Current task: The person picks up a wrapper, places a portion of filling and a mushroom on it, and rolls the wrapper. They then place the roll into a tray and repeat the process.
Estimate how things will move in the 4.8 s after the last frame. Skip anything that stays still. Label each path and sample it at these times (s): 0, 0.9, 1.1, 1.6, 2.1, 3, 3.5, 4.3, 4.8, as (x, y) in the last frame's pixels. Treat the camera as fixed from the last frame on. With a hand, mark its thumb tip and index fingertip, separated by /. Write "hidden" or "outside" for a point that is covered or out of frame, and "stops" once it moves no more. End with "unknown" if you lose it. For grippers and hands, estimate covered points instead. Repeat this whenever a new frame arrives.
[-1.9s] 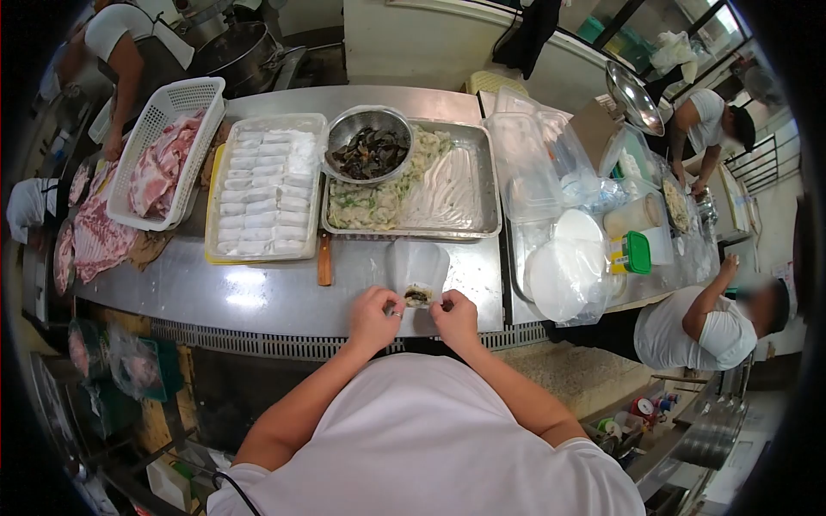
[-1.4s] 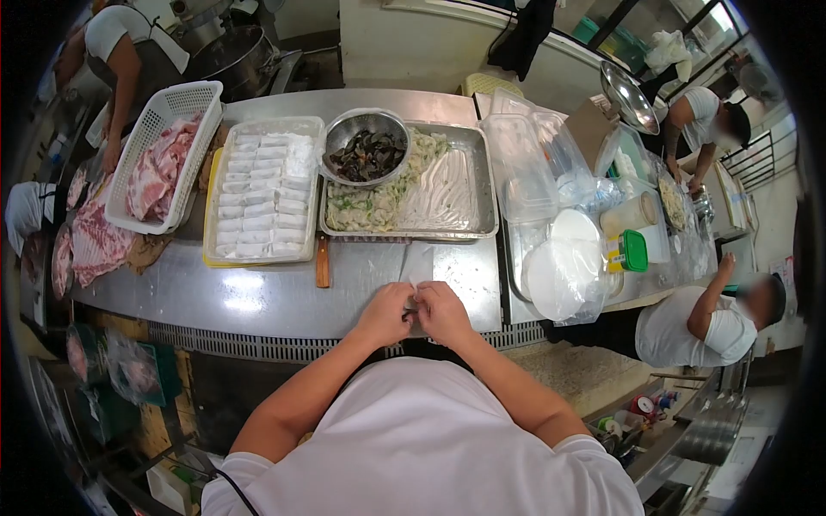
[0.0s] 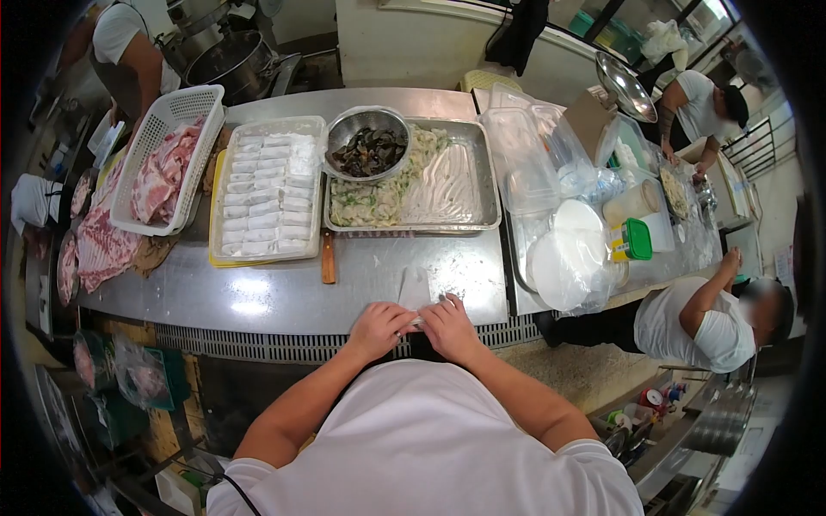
white spring roll wrapper (first roll): (414, 302) (415, 298) (416, 291) (419, 292) (419, 291) (421, 292) (414, 285) (406, 268) (294, 157)
left hand: (408, 329)/(414, 316) (409, 303)/(411, 293) (412, 297)/(415, 284) (411, 302)/(417, 284) (413, 302)/(417, 284) (413, 302)/(416, 285) (413, 294)/(417, 276) (383, 291)/(375, 272) (380, 295)/(371, 278)
right hand: (423, 327)/(421, 312) (426, 310)/(424, 296) (424, 302)/(424, 290) (459, 246)/(475, 219) (415, 247)/(410, 224) (450, 285)/(422, 273) (424, 297)/(420, 283) (415, 281)/(407, 253) (300, 163)/(300, 151)

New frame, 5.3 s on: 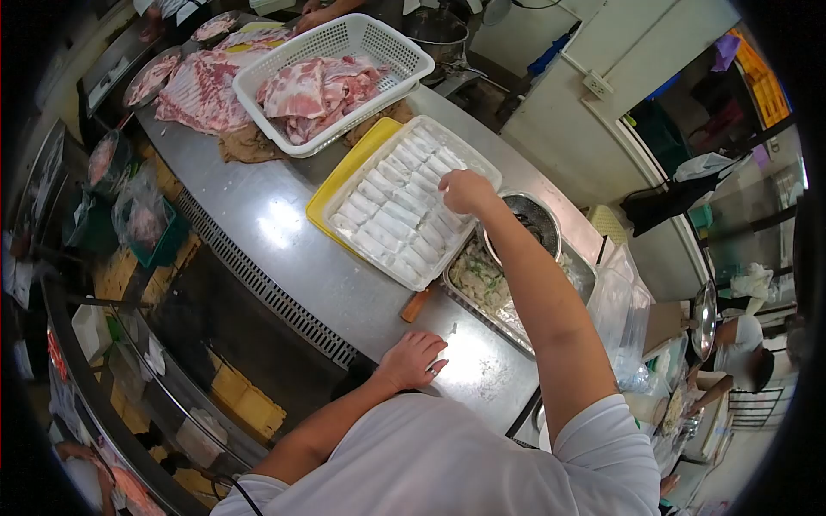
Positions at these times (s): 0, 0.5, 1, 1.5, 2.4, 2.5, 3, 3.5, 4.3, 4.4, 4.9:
white spring roll wrapper (second roll): hidden hidden (573, 433) (572, 428) (483, 375) (482, 372) (482, 370) stops
clear plastic bag: (573, 432) (573, 432) (573, 432) (574, 437) (583, 449) stops
left hand: (443, 363)/(444, 346) (442, 365)/(446, 348) (449, 378)/(458, 368) (477, 417)/(488, 408) (438, 389)/(445, 383) (443, 383)/(446, 375) (450, 397)/(460, 391) (451, 384)/(458, 376) (451, 381)/(457, 361) stops
right hand: (448, 199)/(443, 191) (482, 299)/(486, 286) (485, 414)/(494, 406) (544, 443)/(550, 438) (476, 411)/(480, 410) (479, 406)/(484, 406) (460, 410)/(474, 392) (473, 414)/(489, 399) (536, 287)/(538, 268) (524, 295)/(524, 279) (508, 322)/(504, 319)

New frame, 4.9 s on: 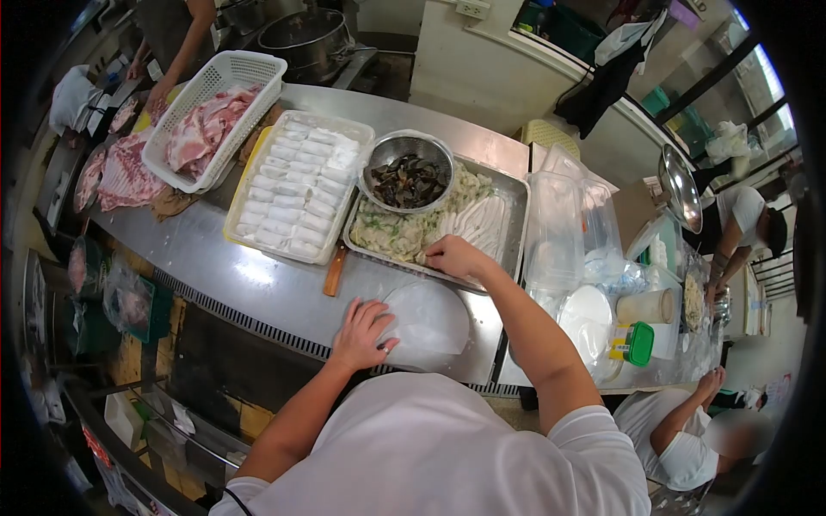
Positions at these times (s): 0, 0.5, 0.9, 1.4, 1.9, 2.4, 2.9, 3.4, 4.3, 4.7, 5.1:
portion of green-flecked filling: (422, 258) (420, 313) (407, 338) (414, 340) (413, 338) (413, 338) (413, 338) (413, 338) (419, 339) stops
dark mushroom slice: hidden hidden hidden hidden hidden hidden (426, 177) (421, 337) stops
left hand: (394, 341)/(391, 319) (394, 343)/(384, 336) (392, 342)/(385, 338) (392, 344)/(385, 336) (390, 340)/(388, 317) (389, 339)/(387, 315) (389, 339)/(386, 315) (390, 339)/(388, 317) (391, 321)/(383, 316) (387, 342)/(379, 340) (389, 343)/(382, 346)
right hand: (430, 262)/(428, 261) (426, 317)/(427, 316) (419, 342)/(420, 337) (437, 344)/(435, 337) (448, 237)/(448, 229) (426, 177)/(424, 177) (430, 182)/(425, 175) (428, 339)/(427, 331) (453, 339)/(460, 337) (439, 349)/(446, 350) (438, 356)/(444, 359)

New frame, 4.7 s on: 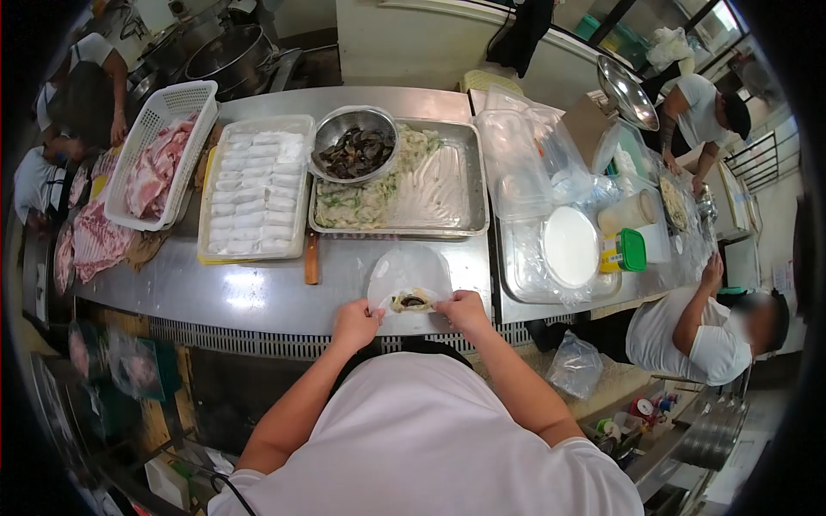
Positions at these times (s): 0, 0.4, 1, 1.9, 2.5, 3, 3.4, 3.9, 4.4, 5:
white spring roll wrapper (second roll): (409, 280) (409, 282) (417, 282) (412, 293) (411, 305) (412, 302) (413, 296) stops
left hand: (381, 314)/(373, 314) (383, 314)/(377, 319) (415, 316)/(414, 307) (403, 340)/(413, 298) (400, 340)/(414, 311) (406, 323)/(408, 315) (408, 303)/(407, 294) (407, 302)/(409, 288) stops
right hand: (434, 305)/(441, 305) (434, 312)/(441, 314) (427, 311)/(431, 308) (435, 332)/(428, 302) (424, 338)/(417, 314) (419, 324)/(417, 311) (416, 321)/(415, 308) (419, 308)/(418, 292) (438, 240)/(439, 213) (423, 218)/(399, 210)

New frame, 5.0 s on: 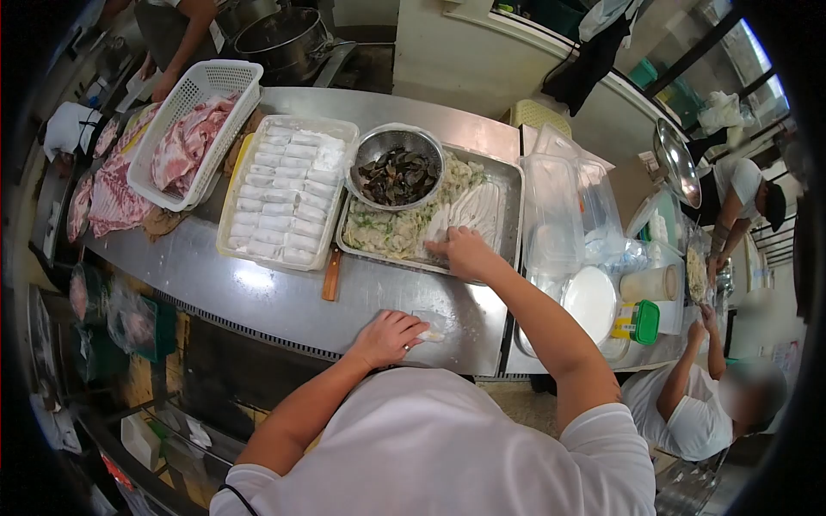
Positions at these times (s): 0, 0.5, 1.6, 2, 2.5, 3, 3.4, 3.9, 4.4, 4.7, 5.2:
white spring roll wrapper (second roll): (430, 332) (432, 333) (425, 324) (427, 311) (415, 300) (313, 148) (322, 161) hidden hidden hidden hidden
wooden-handled knife: (334, 259) (334, 259) (334, 259) (334, 259) (334, 259) (334, 259) (334, 259) (333, 260) (350, 299) (394, 326) (514, 410)
left hand: (419, 342)/(427, 326) (418, 343)/(425, 328) (423, 333)/(429, 316) (423, 317)/(428, 298) (372, 322)/(364, 301) (374, 323)/(365, 302) (373, 322)/(363, 301) (344, 297)/(328, 285) (368, 346)/(357, 348) (404, 389)/(393, 377) (556, 314)/(548, 304)
right hand: (452, 257)/(429, 242) (453, 290)/(426, 276) (434, 332)/(435, 316) (434, 322)/(438, 301) (414, 310)/(418, 283) (315, 154)/(319, 141) (324, 162)/(324, 158) (375, 297)/(376, 285) (383, 338)/(388, 338) (398, 350)/(405, 348) (520, 431)/(520, 426)

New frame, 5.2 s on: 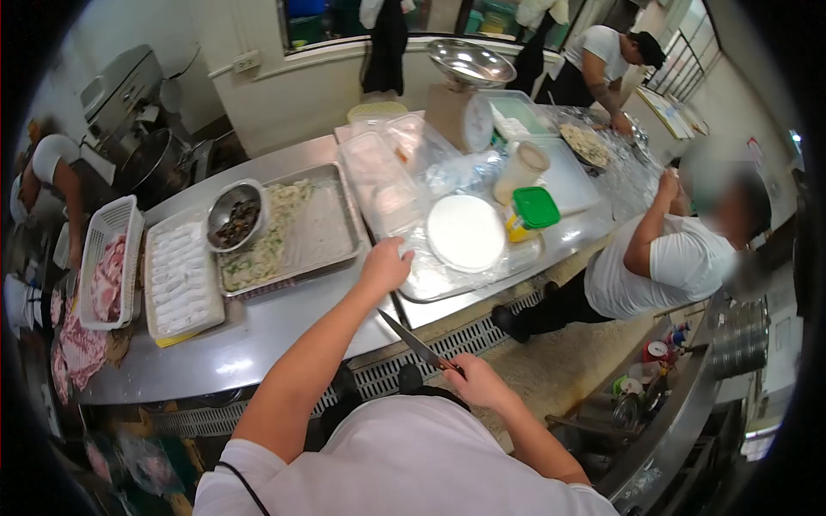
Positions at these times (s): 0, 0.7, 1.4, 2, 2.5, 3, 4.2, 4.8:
wooden-handled knife: (432, 356) (463, 313) (462, 293) (434, 274) (437, 284) (435, 283) (447, 298) (453, 303)
plastic-wrapped pack of round wrappers: (466, 233) (433, 268) (457, 252) stops
left hand: (409, 250)/(400, 248) (374, 260)/(372, 260) (401, 250)/(394, 230) (398, 268)/(399, 252) (396, 271)/(398, 251) (392, 269)/(407, 246) (397, 276)/(417, 253) (404, 289)/(425, 266)
right hand: (447, 373)/(450, 369) (485, 335)/(484, 322) (476, 319)/(477, 295) (452, 300)/(446, 271) (460, 318)/(455, 290) (452, 318)/(450, 290) (469, 336)/(467, 306) (475, 341)/(470, 310)

